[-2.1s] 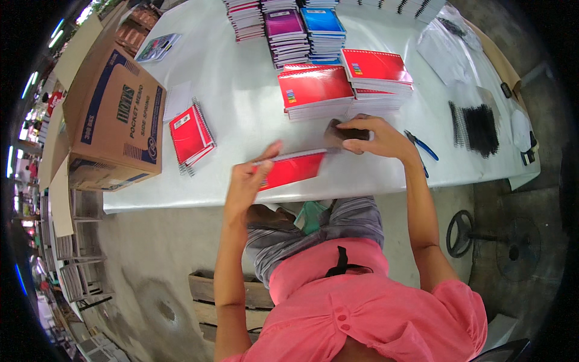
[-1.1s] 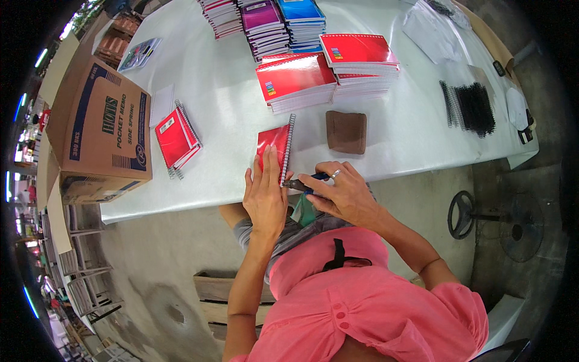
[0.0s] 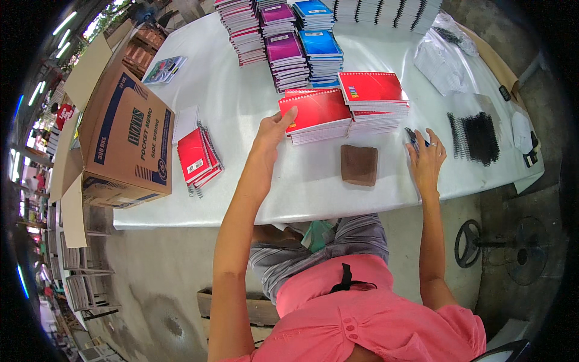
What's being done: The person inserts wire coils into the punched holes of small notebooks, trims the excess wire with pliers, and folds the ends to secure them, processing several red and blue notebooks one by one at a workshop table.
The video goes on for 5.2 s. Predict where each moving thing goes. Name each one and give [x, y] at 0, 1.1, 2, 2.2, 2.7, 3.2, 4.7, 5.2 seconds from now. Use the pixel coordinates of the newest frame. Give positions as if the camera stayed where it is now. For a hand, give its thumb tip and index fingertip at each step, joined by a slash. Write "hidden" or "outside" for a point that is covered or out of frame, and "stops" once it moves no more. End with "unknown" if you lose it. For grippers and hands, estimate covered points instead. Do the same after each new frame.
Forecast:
red spiral notebook: [314, 109] [317, 189] [318, 191] [318, 191] [312, 192] [293, 199] [297, 197] [298, 196]
brown pad: [359, 165] [359, 165] [359, 165] [359, 165] [359, 165] [356, 164] [320, 181] [312, 178]
black wire coil: hidden hidden [393, 157] [351, 178] [348, 180] [343, 190] [332, 197] [318, 193]
left hand: [296, 107]/[285, 112] [314, 191]/[315, 163] [309, 191]/[314, 161] [313, 192]/[318, 161] [321, 193]/[319, 161] [329, 200]/[331, 168] [312, 203]/[301, 150] [294, 203]/[282, 149]
right hand: [410, 145]/[418, 132] [342, 183]/[337, 169] [390, 155]/[387, 142] [338, 186]/[333, 174] [335, 190]/[336, 184] [359, 187]/[357, 170] [338, 189]/[315, 178] [323, 183]/[306, 175]

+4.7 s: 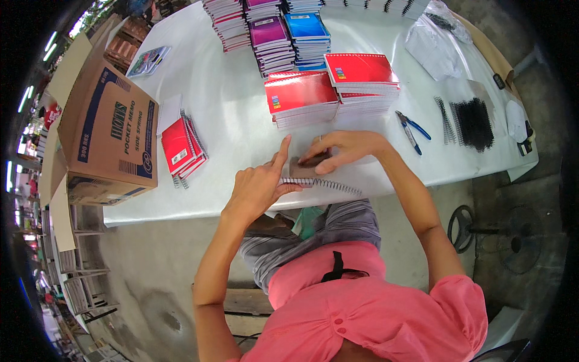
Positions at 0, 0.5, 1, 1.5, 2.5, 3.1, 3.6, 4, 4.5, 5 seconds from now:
red spiral notebook: [284, 184] [286, 183] [287, 185] [287, 188] [261, 161] [206, 143] [160, 119] [148, 139] [176, 140] [175, 144]
red spiral notebook: [300, 92] [300, 92] [300, 92] [300, 92] [300, 92] [300, 92] [300, 92] [300, 92] [304, 92] [279, 158]
brown pad: [308, 167] [300, 164] [292, 166] [308, 156] [355, 145] stops
blue-handled pliers: [411, 129] [411, 129] [411, 129] [411, 129] [302, 189] [348, 166] [415, 130] [418, 136] stops
black wire coil: [321, 183] [306, 179] [298, 179] [296, 184] [270, 162] [215, 141] [147, 110] [131, 154] [188, 136] [187, 140]
left hand: [300, 189]/[288, 135] [282, 190]/[268, 135] [283, 190]/[244, 141] [282, 194]/[261, 151] [277, 182]/[259, 159] [216, 158]/[197, 137] [130, 148]/[139, 113] [122, 150]/[129, 125] [179, 141]/[165, 125] [259, 163]/[268, 149]
right hand: [327, 175]/[303, 164] [312, 169]/[294, 161] [300, 171]/[286, 166] [316, 169]/[304, 153] [310, 202]/[305, 177] [349, 173]/[344, 157] [377, 128]/[397, 105] [172, 143]/[164, 132] [294, 115]/[289, 90] [303, 174]/[301, 141]

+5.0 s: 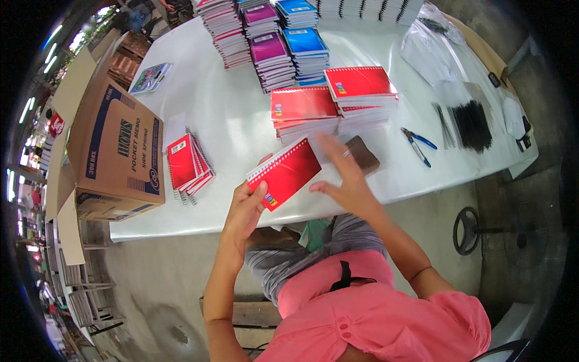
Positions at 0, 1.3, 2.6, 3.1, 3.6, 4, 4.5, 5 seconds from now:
red spiral notebook: [284, 174] [302, 191] [286, 193] [301, 193] [304, 188] [305, 185] [292, 190] [292, 190]
left hand: [265, 179]/[273, 165] [304, 191]/[297, 164] [322, 189]/[320, 160] [316, 195]/[317, 169] [317, 188]/[314, 164] [315, 186]/[311, 164] [314, 182]/[313, 153] [315, 184]/[314, 155]
right hand: [308, 188]/[304, 156] [438, 96]/[442, 97] [328, 186]/[331, 173] [325, 194]/[324, 183] [326, 187]/[324, 179] [328, 182]/[326, 173] [328, 180]/[321, 171] [327, 182]/[320, 174]

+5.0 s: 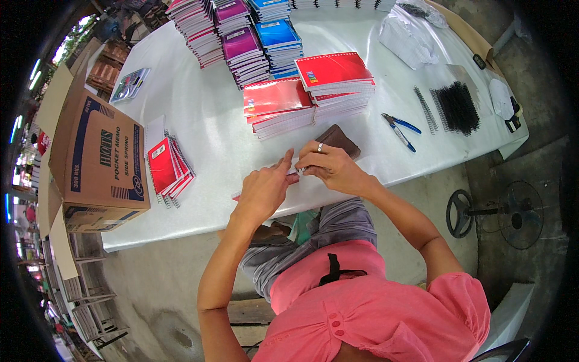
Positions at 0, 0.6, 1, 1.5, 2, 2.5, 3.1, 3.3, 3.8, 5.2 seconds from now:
red spiral notebook: [270, 186] [273, 191] [272, 195] [283, 193] [274, 194] [273, 187] [274, 187] [275, 186] [276, 185] [262, 167]
brown pad: [337, 144] [337, 144] [331, 152] [308, 175] [303, 172] [302, 167] [284, 167] [280, 169] [268, 171] [334, 146]
blue-handled pliers: [399, 129] [399, 129] [399, 129] [399, 129] [399, 129] [399, 129] [399, 129] [399, 129] [399, 129] [281, 201]
black wire coil: [308, 169] [334, 189] [326, 189] [329, 183] [324, 194] [305, 178] [289, 180] [285, 181] [278, 181] [269, 167]
left hand: [294, 177]/[291, 147] [299, 190]/[301, 167] [299, 195]/[301, 165] [293, 201]/[278, 150] [293, 197]/[273, 143] [282, 195]/[264, 158] [276, 190]/[234, 144] [274, 189]/[234, 146] [273, 191]/[229, 152] [268, 190]/[252, 164]
right hand: [306, 174]/[298, 166] [321, 192]/[309, 179] [324, 187]/[327, 155] [326, 188]/[298, 177] [324, 187]/[293, 179] [326, 182]/[295, 173] [305, 179]/[275, 172] [302, 179]/[272, 170] [284, 183]/[258, 175] [287, 212]/[277, 192]

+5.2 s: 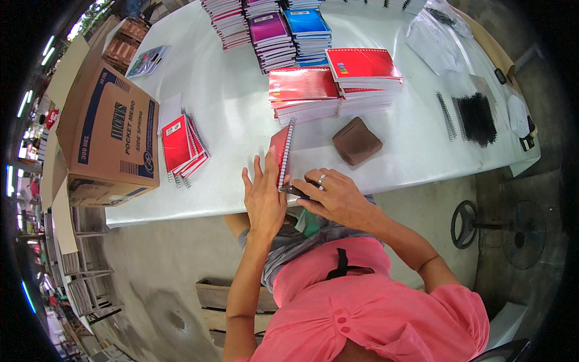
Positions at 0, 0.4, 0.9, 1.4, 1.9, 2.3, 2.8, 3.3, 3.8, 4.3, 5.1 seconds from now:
red spiral notebook: [280, 154] [249, 144] [176, 141] stops
red spiral notebook: [303, 84] [303, 84] [303, 84] [264, 82] [291, 167] [297, 170] stops
blue-handled pliers: [299, 190] [313, 185] [413, 117] [415, 124] stops
black wire coil: [287, 154] [256, 143] [190, 136] stops
black wire coil: hidden hidden hidden hidden hidden hidden hidden [456, 93] [336, 150] [334, 151] [329, 158]
left hand: [284, 178]/[270, 150] [250, 164]/[235, 136] [275, 96]/[241, 76] [253, 89]/[253, 88] [289, 175]/[265, 119] [282, 175]/[297, 141] [285, 173]/[298, 144] [287, 173]/[299, 143] [305, 165]/[297, 141] [301, 164]/[303, 138] [303, 165]/[302, 138]
right hand: [302, 201]/[294, 181] [310, 193]/[302, 182] [408, 118]/[412, 110] [369, 123]/[377, 97] [306, 170]/[302, 160] [406, 105]/[402, 93] [440, 91]/[446, 94] [453, 93]/[452, 80] [329, 155]/[325, 146] [326, 154]/[321, 148] [327, 166]/[325, 159]

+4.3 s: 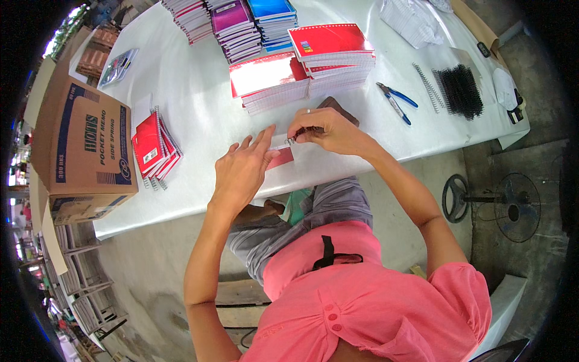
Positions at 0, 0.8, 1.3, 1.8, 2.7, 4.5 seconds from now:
red spiral notebook: [273, 157] [273, 157] [267, 174] [268, 173] [261, 159] [259, 177]
brown pad: [336, 114] [336, 114] [326, 121] [295, 154] [275, 139] [343, 116]
black wire coil: [308, 135] [303, 143] [319, 163] [324, 160] [287, 147] [258, 166]
left hand: [274, 152]/[274, 124] [276, 152]/[273, 125] [283, 178]/[286, 143] [282, 178]/[266, 123] [258, 165]/[242, 113] [266, 177]/[251, 145]
right hand: [300, 138]/[294, 132] [302, 151]/[299, 144] [325, 140]/[334, 116] [316, 160]/[289, 153] [300, 135]/[271, 133] [274, 163]/[268, 156]

